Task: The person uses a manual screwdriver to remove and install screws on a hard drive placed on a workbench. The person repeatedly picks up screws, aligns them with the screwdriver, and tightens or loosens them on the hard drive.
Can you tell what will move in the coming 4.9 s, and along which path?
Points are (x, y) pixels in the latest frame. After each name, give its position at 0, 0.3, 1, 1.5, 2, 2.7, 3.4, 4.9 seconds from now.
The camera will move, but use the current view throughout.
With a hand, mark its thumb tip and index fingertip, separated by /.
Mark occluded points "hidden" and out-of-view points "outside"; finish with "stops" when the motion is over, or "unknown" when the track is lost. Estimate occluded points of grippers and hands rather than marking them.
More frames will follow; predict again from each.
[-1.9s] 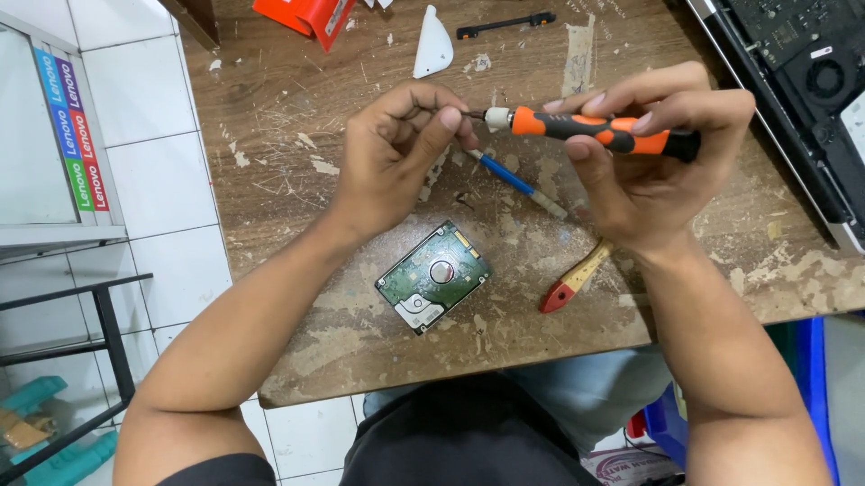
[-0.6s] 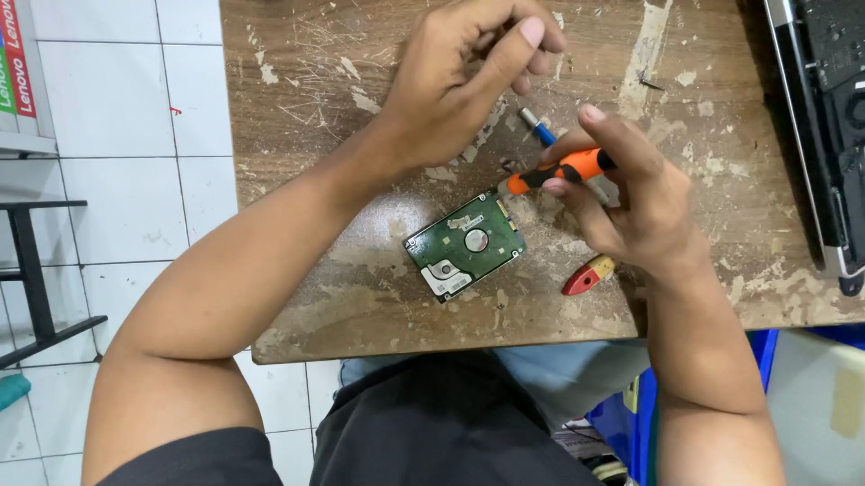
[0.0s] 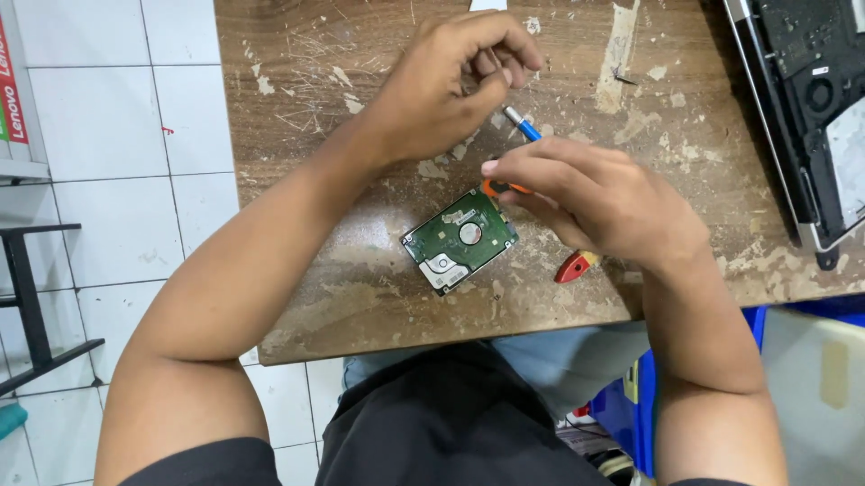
orange and black screwdriver: (503, 185) (527, 162) (522, 170) (533, 162) (529, 149) (523, 157) (512, 169) (606, 314)
hard drive with green circuit board: (459, 240) (459, 240) (459, 240) (459, 240) (459, 240) (459, 240) (459, 240) (497, 266)
left hand: (499, 71)/(534, 76) (491, 167)/(523, 149) (514, 209)/(518, 176) (514, 209)/(508, 182) (518, 207)/(511, 168) (506, 218)/(506, 178) (441, 279)/(467, 251) (453, 280)/(449, 267)
right hand: (505, 205)/(496, 168) (496, 192)/(561, 163) (520, 197)/(529, 150) (491, 183)/(551, 142) (506, 170)/(552, 127) (528, 173)/(559, 146) (505, 180)/(554, 154) (637, 284)/(614, 289)

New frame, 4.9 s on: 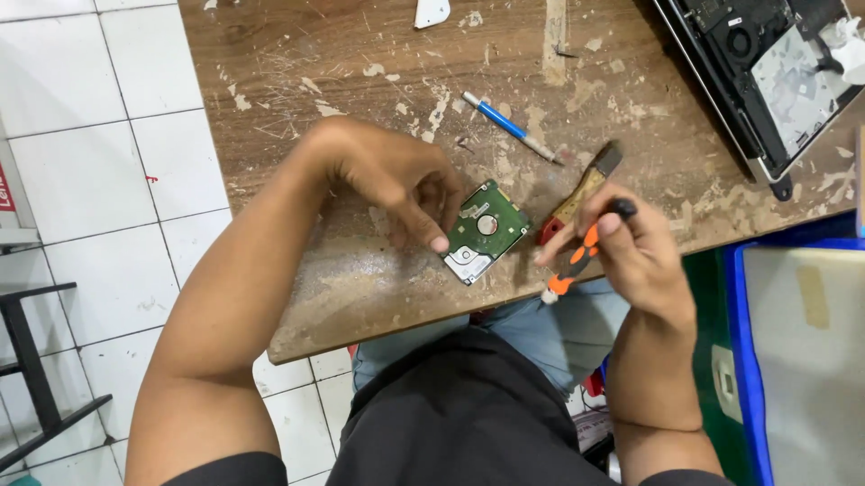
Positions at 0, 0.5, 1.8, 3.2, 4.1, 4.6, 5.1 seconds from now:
orange and black screwdriver: (584, 252) (589, 265) (590, 219) (562, 231) (549, 245) (640, 255) (680, 251)
hard drive with green circuit board: (481, 232) (487, 235) (518, 209) (487, 214) (475, 221) stops
left hand: (440, 245)/(437, 238) (451, 293)/(540, 194) (488, 247)/(566, 142) (465, 271)/(504, 186) (481, 257)/(486, 193) (547, 171)/(512, 152) (556, 192)/(526, 174)
right hand: (605, 217)/(588, 229) (560, 259)/(555, 267) (505, 227)/(573, 165) (518, 212)/(513, 210) (530, 228)/(502, 216) (584, 211)/(578, 214) (598, 218)/(636, 228)

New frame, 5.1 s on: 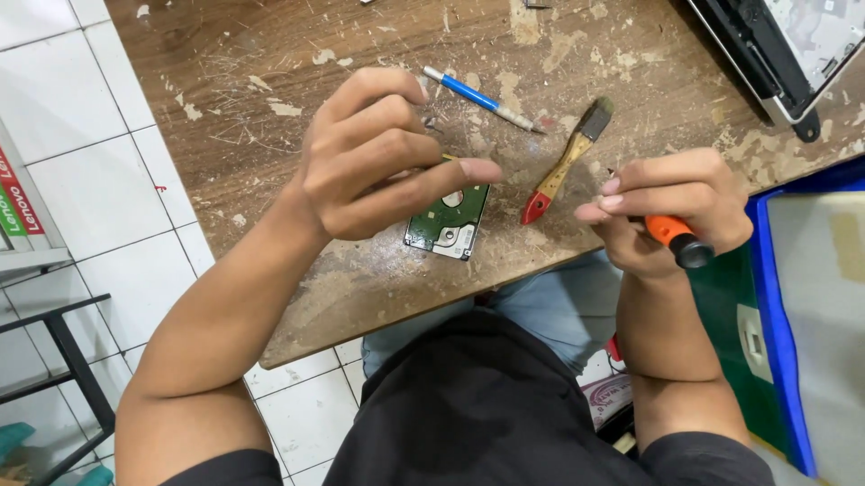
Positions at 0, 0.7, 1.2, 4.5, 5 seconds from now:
orange and black screwdriver: (662, 227) (614, 71) outside hidden outside
left hand: (507, 181)/(468, 167) (481, 110)/(469, 114) (440, 59)/(425, 58) outside outside

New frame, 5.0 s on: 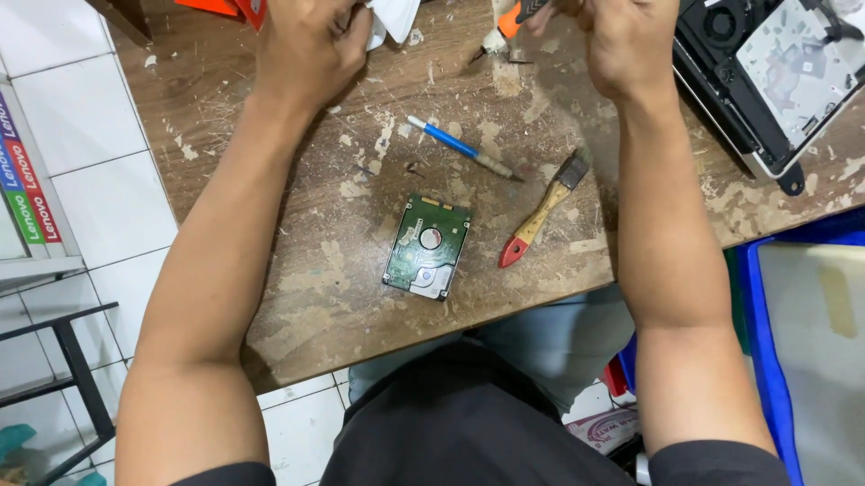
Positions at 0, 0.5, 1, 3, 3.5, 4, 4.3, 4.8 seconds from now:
orange and black screwdriver: (524, 12) (531, 5) (521, 2) outside outside (535, 4) (537, 5) (531, 11)
right hand: outside outside outside outside outside outside outside (508, 10)/outside

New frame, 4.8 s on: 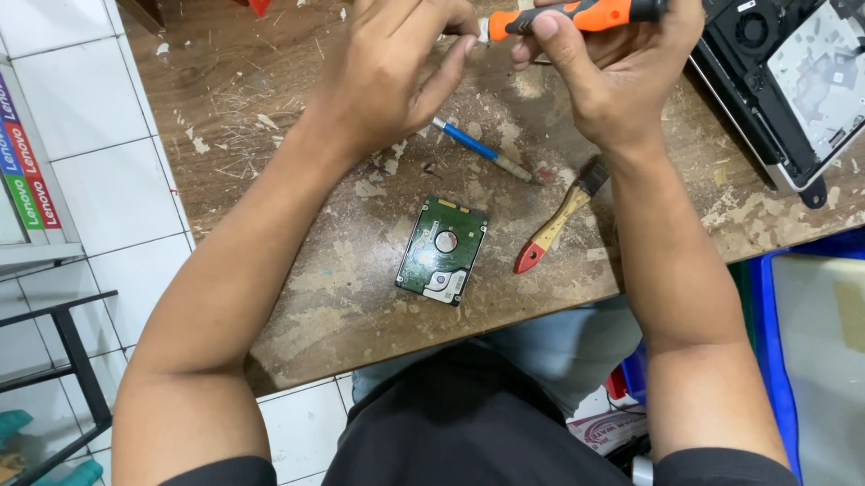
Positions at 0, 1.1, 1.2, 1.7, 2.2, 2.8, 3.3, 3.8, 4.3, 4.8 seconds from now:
orange and black screwdriver: (568, 18) (568, 34) (542, 52) (579, 42) (551, 144) (522, 252) (472, 282) (442, 279) (443, 292) (413, 294)
left hand: (470, 36)/(466, 40) outside/(446, 4) outside outside/(433, 16) (479, 160)/(479, 150) (445, 257)/(473, 207) (446, 262)/(477, 217) (447, 260)/(480, 215) (445, 263)/(481, 215) (456, 238)/(482, 215)
right hand: (543, 14)/outside (547, 38)/(588, 22) (524, 45)/(556, 48) (547, 39)/(608, 14) unknown

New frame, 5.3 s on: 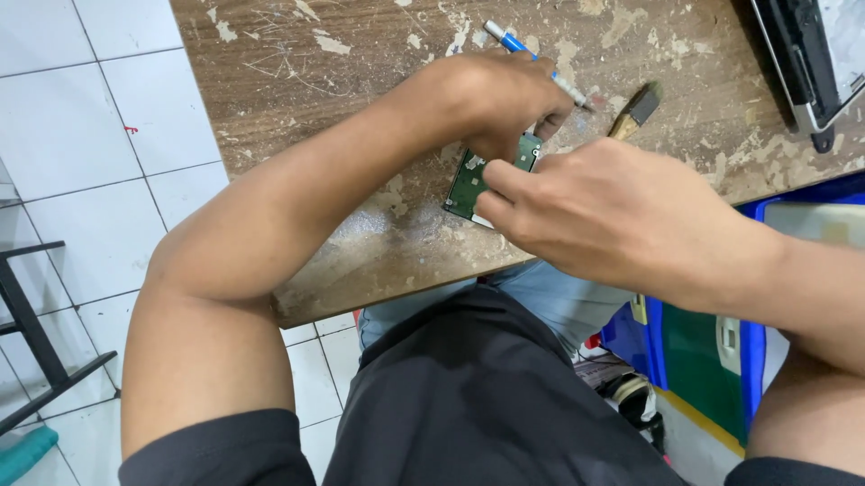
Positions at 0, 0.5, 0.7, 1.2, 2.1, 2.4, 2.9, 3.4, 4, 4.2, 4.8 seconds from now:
orange and black screwdriver: (490, 206) (487, 208) hidden hidden hidden hidden (508, 192) outside outside outside outside
left hand: (500, 159)/(538, 139) (501, 151)/(535, 139) (492, 146)/(536, 138) (487, 144)/(534, 138) (496, 145)/(535, 139) (491, 144)/(531, 141) (504, 180)/(544, 140) (565, 8)/outside (557, 24)/outside (559, 22)/outside outside
right hand: (542, 196)/(540, 210) (527, 192)/(546, 215) (519, 189)/(520, 208) (512, 185)/(510, 206) (518, 183)/(517, 208) (522, 204)/(536, 248) (505, 203)/(538, 184) outside outside outside outside

